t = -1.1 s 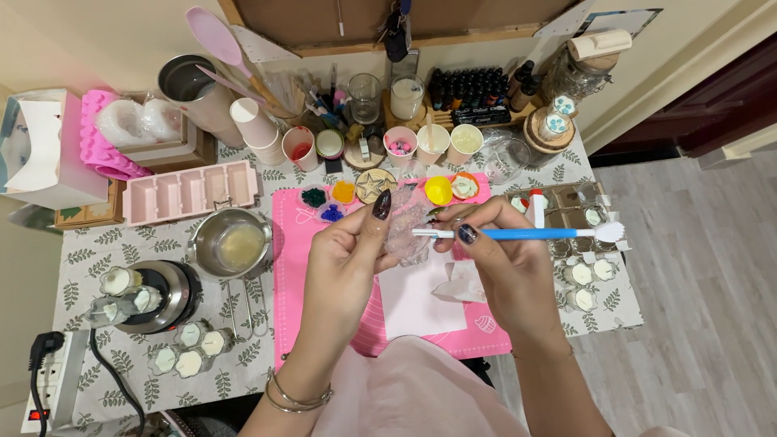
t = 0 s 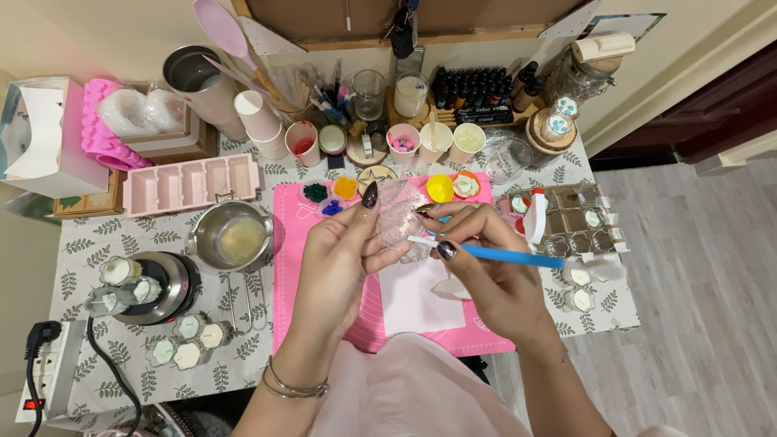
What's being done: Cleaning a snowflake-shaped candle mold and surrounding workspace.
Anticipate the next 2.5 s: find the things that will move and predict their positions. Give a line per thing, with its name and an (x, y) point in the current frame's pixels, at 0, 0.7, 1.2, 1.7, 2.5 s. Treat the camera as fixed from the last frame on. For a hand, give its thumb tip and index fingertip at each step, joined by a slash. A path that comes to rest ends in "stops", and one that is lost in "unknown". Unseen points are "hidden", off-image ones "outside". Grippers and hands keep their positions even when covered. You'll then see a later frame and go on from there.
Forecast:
clear snowflake candle mold: (399, 216) (396, 212) (406, 215) (413, 224) (411, 245)
blue sculpting tool with white tips: (510, 256) (532, 216) (500, 233) (510, 235) (505, 239)
left hand: (366, 206)/(388, 217) (361, 205)/(388, 197) (375, 204)/(402, 199) (444, 262)/(426, 177) (435, 259)/(437, 203)
right hand: (446, 249)/(447, 248) (485, 213)/(465, 227) (440, 233)/(430, 238) (459, 232)/(448, 230) (457, 230)/(464, 244)

